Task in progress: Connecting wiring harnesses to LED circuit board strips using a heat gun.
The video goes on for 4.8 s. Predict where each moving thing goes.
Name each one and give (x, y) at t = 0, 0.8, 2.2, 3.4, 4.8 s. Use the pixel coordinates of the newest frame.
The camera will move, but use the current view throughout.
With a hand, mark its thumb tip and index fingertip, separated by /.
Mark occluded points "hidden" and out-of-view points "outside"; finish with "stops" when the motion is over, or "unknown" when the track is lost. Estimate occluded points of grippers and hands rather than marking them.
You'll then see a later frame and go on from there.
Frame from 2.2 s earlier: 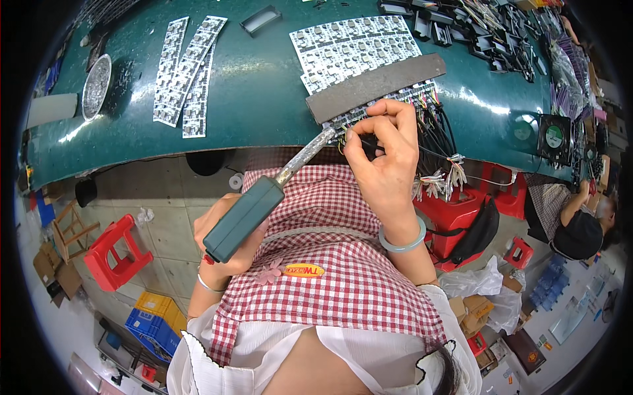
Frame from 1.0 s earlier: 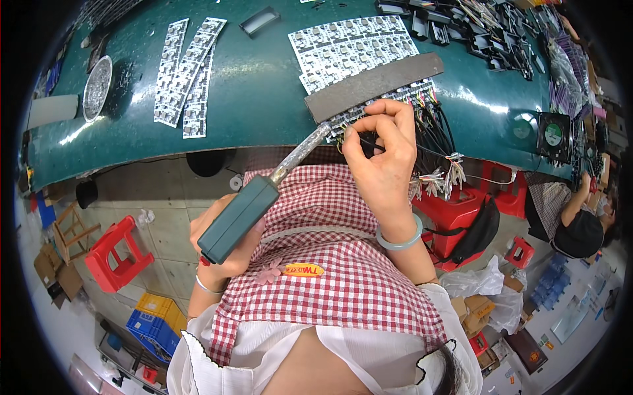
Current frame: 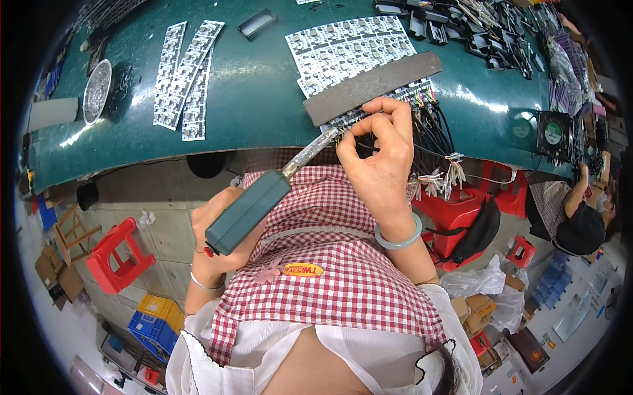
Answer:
teal soldering gun: (257, 203) (244, 208) (102, 190) (242, 209) (235, 213)
left hand: (261, 217)/(254, 200) (255, 223)/(247, 206) (139, 194)/(107, 178) (252, 226)/(243, 207) (243, 228)/(239, 216)

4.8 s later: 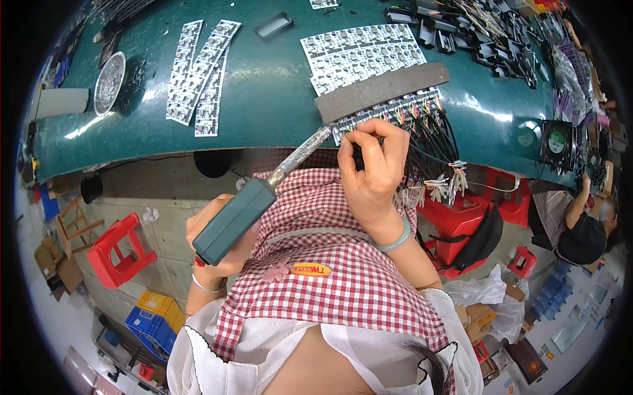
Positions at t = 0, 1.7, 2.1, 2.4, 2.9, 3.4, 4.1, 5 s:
teal soldering gun: (244, 210) (87, 189) (239, 202) (245, 198) (239, 200) (233, 199) (249, 194) (249, 186)
left hand: (251, 225)/(248, 212) (125, 190)/(109, 184) (254, 226)/(245, 206) (255, 219)/(249, 202) (251, 222)/(244, 204) (251, 222)/(242, 199) (260, 215)/(254, 196) (253, 207)/(250, 186)

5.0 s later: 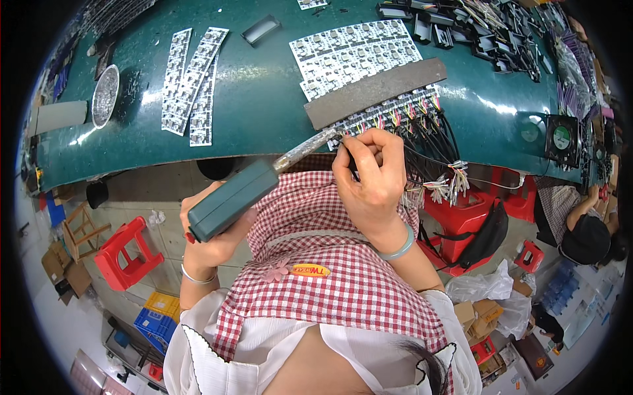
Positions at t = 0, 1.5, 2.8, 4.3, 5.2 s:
teal soldering gun: (244, 194) (234, 184) (171, 178) (253, 211) (257, 201)
black wiring harness with colored leads: (354, 166) (355, 166) hidden (374, 168) (373, 167)
left hand: (249, 214)/(245, 194) (244, 213)/(235, 187) (201, 214)/(173, 164) (260, 229)/(255, 208) (264, 223)/(257, 202)
right hand: (350, 152)/(351, 139) (350, 151)/(351, 138) (349, 151)/(351, 139) (366, 159)/(374, 152) (360, 157)/(369, 148)

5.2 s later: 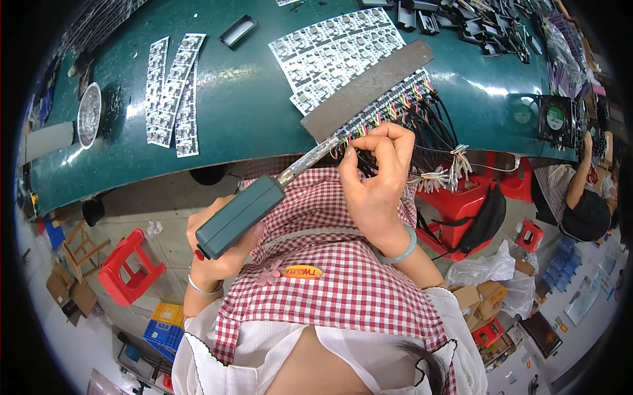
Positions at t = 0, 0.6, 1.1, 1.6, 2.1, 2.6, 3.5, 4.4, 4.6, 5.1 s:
teal soldering gun: (250, 207) (247, 206) (231, 208) (237, 210) (246, 204) (188, 187) (154, 209) (239, 206) (209, 206) (74, 198)
black wiring harness with colored leads: (366, 163) (365, 164) (367, 164) (366, 162) (364, 162) (367, 163) (365, 159) (360, 162) (360, 155) (352, 161)
left hand: (260, 229)/(250, 209) (255, 227)/(247, 205) (248, 231)/(234, 207) (251, 231)/(242, 208) (256, 228)/(247, 205) (223, 226)/(201, 180) (192, 234)/(160, 195) (255, 231)/(244, 211) (233, 228)/(212, 195) (92, 196)/(86, 193)

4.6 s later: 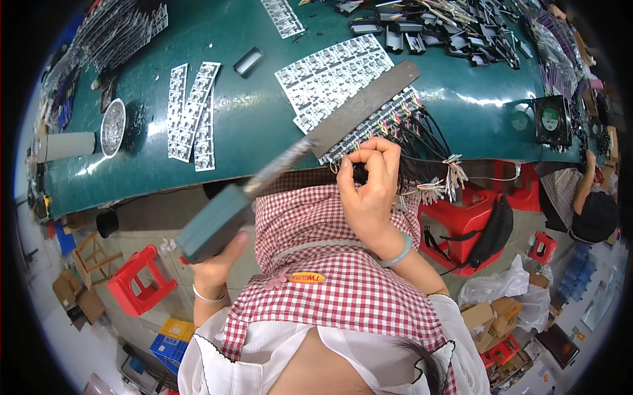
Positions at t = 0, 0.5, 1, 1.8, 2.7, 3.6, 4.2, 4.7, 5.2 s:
teal soldering gun: (223, 215) (94, 199) (167, 204) (220, 220) (255, 227) (261, 225) (262, 224) (239, 234) (244, 228)
left hand: (244, 237)/(225, 206) (112, 200)/(106, 197) (194, 217)/(173, 193) (240, 241)/(223, 209) (261, 244)/(256, 227) (266, 239)/(258, 221) (263, 239)/(255, 221) (252, 241)/(247, 227) (256, 239)/(247, 219)

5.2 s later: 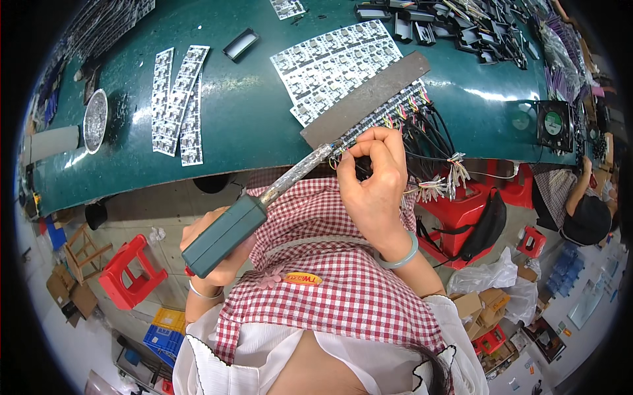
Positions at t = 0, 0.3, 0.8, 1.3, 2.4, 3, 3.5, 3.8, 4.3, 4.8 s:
teal soldering gun: (235, 226) (235, 228) (242, 222) (253, 218) (207, 222) (89, 236) (72, 157) (75, 141) (81, 142) (64, 123)
flat gray metal bar: (366, 102) (366, 102) (366, 102) (366, 102) (366, 102) (366, 102) (365, 107) (360, 105) (472, 82) (499, 115)
black wiring harness with colored leads: (365, 169) (365, 170) (366, 168) (365, 168) (365, 166) (378, 169) hidden hidden hidden hidden
left hand: (249, 237)/(239, 217) (250, 238)/(240, 220) (254, 237)/(246, 218) (258, 233)/(249, 216) (233, 239)/(214, 208) (139, 217)/(126, 200) (82, 150)/(86, 143) (81, 142)/(86, 140) (84, 150)/(89, 164) (345, 68)/(334, 41)

